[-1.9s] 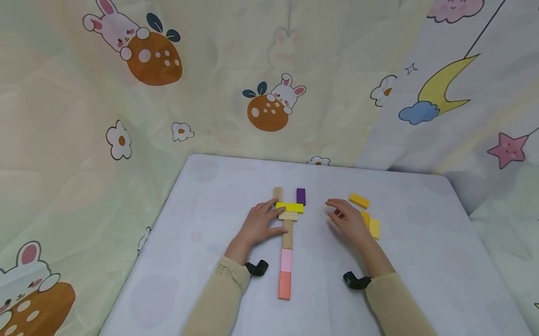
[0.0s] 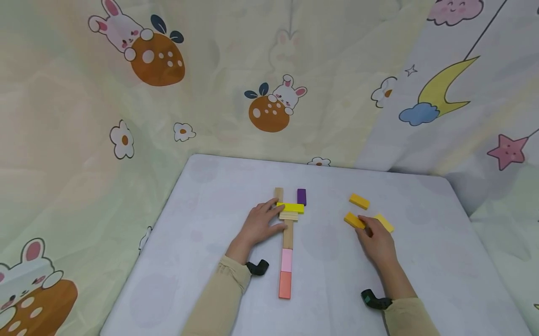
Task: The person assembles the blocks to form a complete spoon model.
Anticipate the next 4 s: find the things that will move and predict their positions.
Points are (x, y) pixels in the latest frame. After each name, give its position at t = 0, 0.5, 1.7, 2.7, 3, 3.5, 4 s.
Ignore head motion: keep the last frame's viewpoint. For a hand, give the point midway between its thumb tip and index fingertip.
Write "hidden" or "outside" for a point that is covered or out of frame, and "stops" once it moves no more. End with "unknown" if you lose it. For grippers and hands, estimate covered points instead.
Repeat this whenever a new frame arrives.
orange-yellow rectangular block: (355, 221) (339, 213) (295, 195) (290, 196) stops
right hand: (361, 223) (344, 214) (298, 196) stops

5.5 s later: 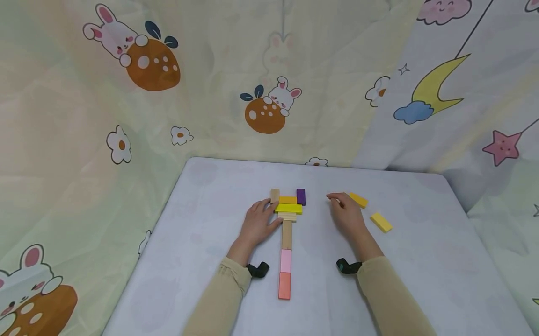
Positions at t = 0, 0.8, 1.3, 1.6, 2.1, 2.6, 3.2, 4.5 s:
orange-yellow rectangular block: (359, 200) (357, 200) (356, 201) (356, 200) (351, 199) (322, 188) (297, 188) (287, 193)
right hand: (332, 198) (366, 203) (362, 199) (361, 201) (355, 198) (327, 188) (301, 187) (293, 191)

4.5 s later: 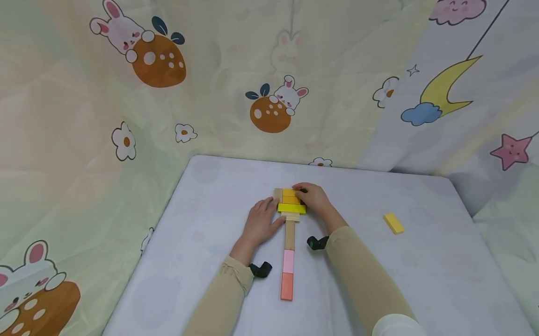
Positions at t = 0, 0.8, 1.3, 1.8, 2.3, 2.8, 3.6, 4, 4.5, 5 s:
pale yellow rectangular block: (394, 223) (394, 223) (394, 223) (394, 223) (394, 222) (393, 223) (388, 223) (375, 218) (344, 205) (322, 192)
right hand: (297, 191) (305, 193) (314, 194) (353, 204) (401, 220) (405, 224) (398, 226) (384, 220) (353, 208) (329, 194)

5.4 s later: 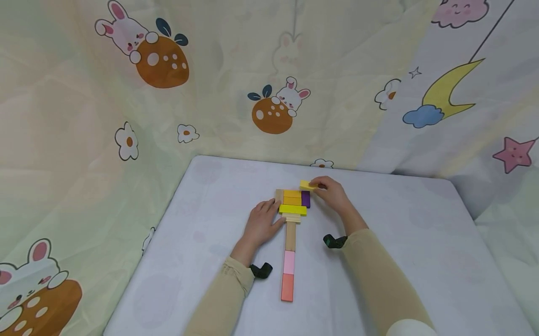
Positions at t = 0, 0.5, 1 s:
pale yellow rectangular block: (309, 186) (298, 185) (293, 186)
right hand: (314, 188) (302, 186) (299, 187)

